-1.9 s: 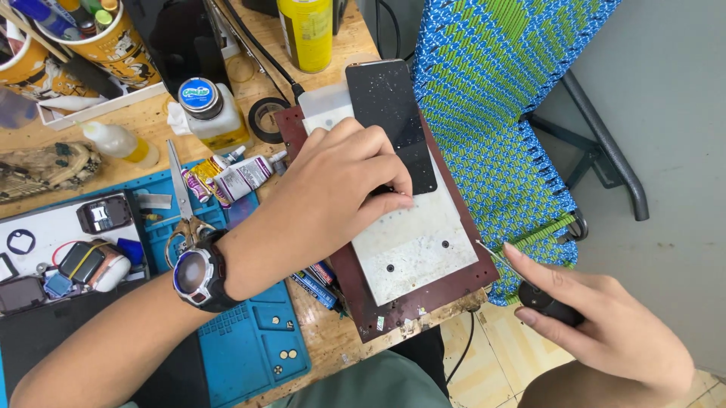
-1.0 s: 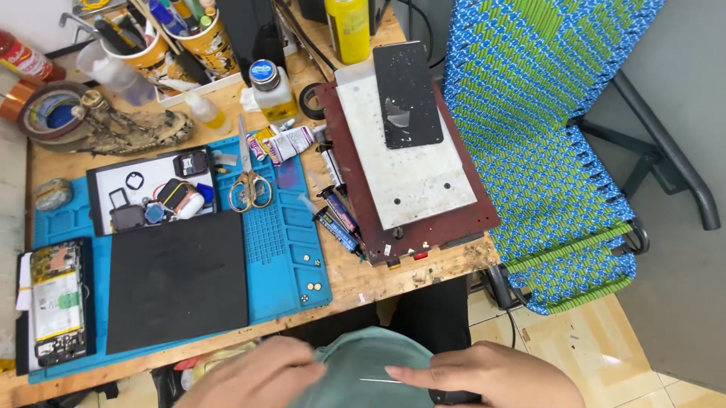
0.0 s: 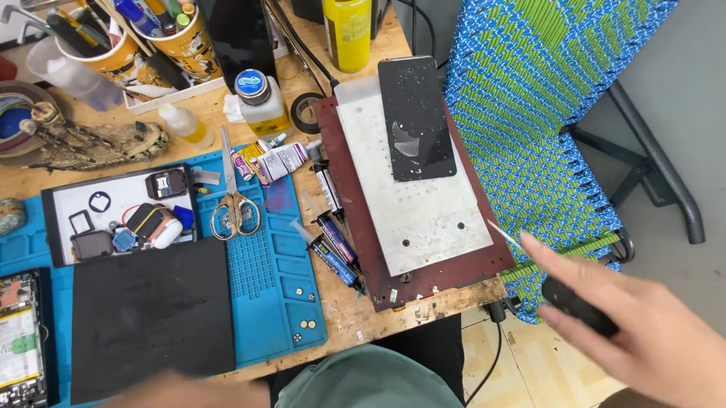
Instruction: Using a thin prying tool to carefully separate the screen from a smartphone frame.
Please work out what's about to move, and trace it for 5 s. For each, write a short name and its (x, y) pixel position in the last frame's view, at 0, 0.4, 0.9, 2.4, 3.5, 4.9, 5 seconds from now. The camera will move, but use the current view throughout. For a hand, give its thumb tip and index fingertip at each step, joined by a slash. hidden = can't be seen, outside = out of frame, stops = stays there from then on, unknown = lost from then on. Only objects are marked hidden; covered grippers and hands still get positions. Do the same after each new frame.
thin metal prying tool with black handle: (564, 298) (528, 227) (519, 223) (517, 230) stops
right hand: (545, 325)/(526, 240) (521, 244)/(479, 181) (517, 236)/(475, 182) (513, 243)/(469, 192) stops

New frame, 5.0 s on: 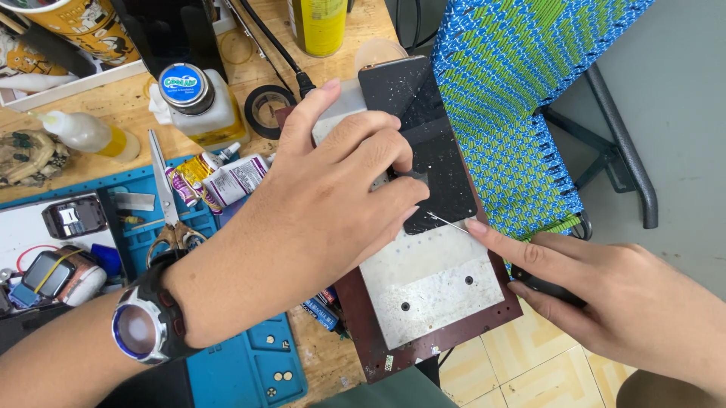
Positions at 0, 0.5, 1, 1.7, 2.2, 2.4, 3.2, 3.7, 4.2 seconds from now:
thin metal prying tool with black handle: (535, 282) (537, 283) (538, 290) (538, 286) (546, 307) (552, 312) (527, 294) stops
left hand: (396, 188)/(401, 193) (390, 173)/(394, 197) (389, 175)/(403, 194) (394, 177)/(395, 203) (448, 253)/(451, 233) (438, 190)/(423, 204) (416, 199)/(398, 201) stops
right hand: (527, 296)/(480, 229) (525, 296)/(481, 227) (528, 304)/(483, 235) (524, 297)/(479, 228) (526, 320)/(486, 241) (536, 328)/(496, 249) (515, 307)/(465, 241) (514, 306)/(460, 246) (517, 303)/(461, 248)

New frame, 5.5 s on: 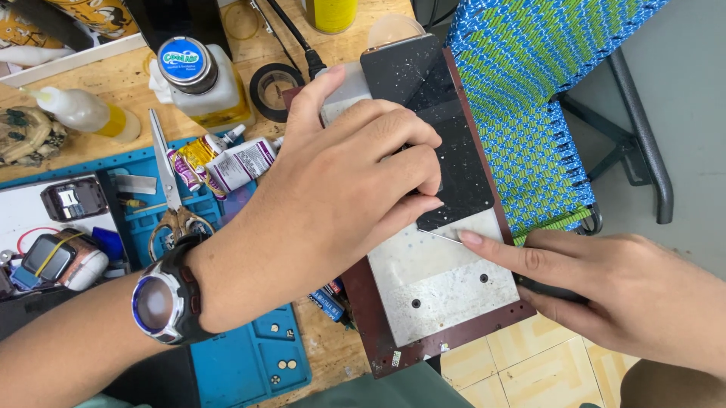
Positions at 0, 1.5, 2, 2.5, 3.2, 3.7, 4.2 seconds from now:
black smartphone screen: (438, 128) (434, 129) (434, 129) (434, 129) (422, 125) (388, 167) (386, 180)
thin metal prying tool with black handle: (541, 287) (536, 228) (599, 308) (591, 245) (581, 248) (555, 230) (544, 238)
translucent silicone mat: (397, 181) (397, 181) (397, 181) (397, 181) (415, 181) (425, 181) (426, 183)
left hand: (433, 188)/(416, 194) (448, 142)/(461, 183) unknown
right hand: (527, 297)/(473, 239) (527, 242)/(506, 224) (569, 298)/(542, 214) (565, 266)/(539, 173) (561, 266)/(526, 179) (538, 245)/(490, 175) (541, 244)/(474, 194)

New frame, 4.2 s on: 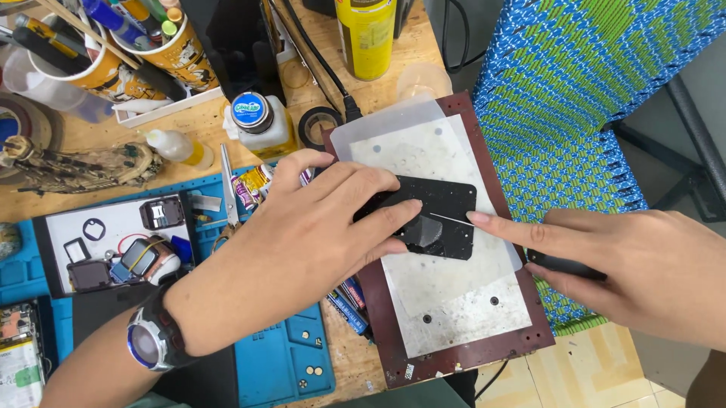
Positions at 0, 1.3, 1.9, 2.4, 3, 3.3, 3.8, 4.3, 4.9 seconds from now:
black smartphone screen: (399, 202) (402, 205) (403, 205) (403, 204) (403, 205) (404, 205) (404, 208) (407, 215) (403, 215)
thin metal prying tool with black handle: (549, 261) (556, 274) (561, 281) (563, 270) (564, 278) (564, 278) (564, 275) (558, 325) (561, 279)
left hand: (402, 245)/(413, 205) (377, 206)/(421, 203) (384, 212)/(420, 201) (371, 207)/(421, 202) (376, 200)/(432, 199) (402, 211)/(428, 197) (397, 211)/(424, 198) (419, 256)/(426, 278) (413, 246)/(404, 244)
right hand: (548, 268)/(480, 217) (553, 279)/(485, 230) (558, 286)/(489, 234) (559, 276)/(494, 221) (562, 283)/(493, 230) (559, 283)/(493, 230) (559, 282)/(493, 225) (546, 327)/(485, 271) (555, 285)/(489, 230)

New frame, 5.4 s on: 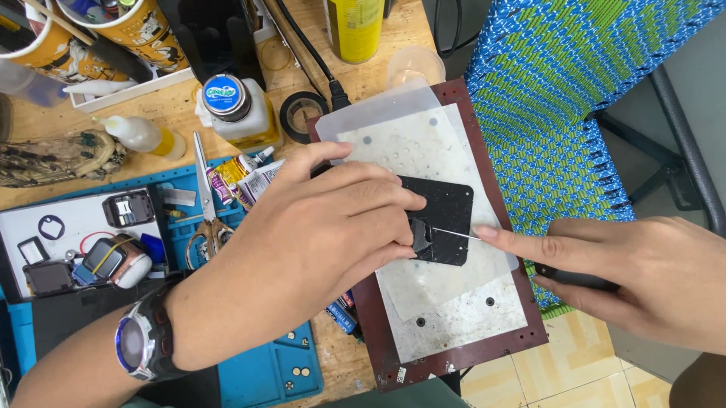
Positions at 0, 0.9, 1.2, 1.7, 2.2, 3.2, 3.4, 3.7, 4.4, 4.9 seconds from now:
thin metal prying tool with black handle: (558, 275) (559, 267) (551, 261) (549, 261) (547, 264) (554, 276) (554, 277) (557, 279) (555, 283) (555, 288)
left hand: (412, 240)/(411, 234) (419, 239)/(404, 239) (416, 244)/(402, 242) stops
right hand: (552, 281)/(485, 225) (549, 276)/(491, 209) (544, 271)/(479, 209) (542, 272)/(476, 215) (545, 273)/(478, 219) (551, 279)/(482, 228) (551, 279)/(481, 229) (552, 282)/(482, 232) (551, 286)/(479, 235) (552, 292)/(479, 241)

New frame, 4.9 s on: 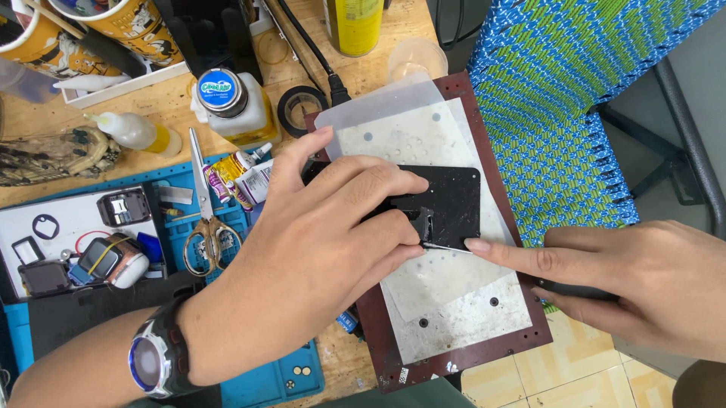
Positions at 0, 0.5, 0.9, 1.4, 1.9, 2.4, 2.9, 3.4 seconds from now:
black smartphone screen: (403, 204) (414, 215) (414, 215) (391, 212) (391, 198) stops
thin metal prying tool with black handle: (559, 288) (579, 314) (564, 379) (555, 257) (546, 254) (548, 257) (550, 261) (552, 267)
left hand: (414, 238)/(398, 244) (439, 283)/(448, 283) (452, 356)/(433, 346) (386, 241)/(374, 241) (376, 241)/(385, 249) (365, 240)/(382, 252) (372, 237)/(385, 250) (371, 237)/(385, 252)
right hand: (555, 292)/(481, 239) (566, 324)/(506, 251) (549, 393)/(496, 301) (540, 275)/(479, 208) (535, 268)/(470, 209) (537, 274)/(472, 216) (542, 276)/(472, 219) (545, 281)/(474, 225)

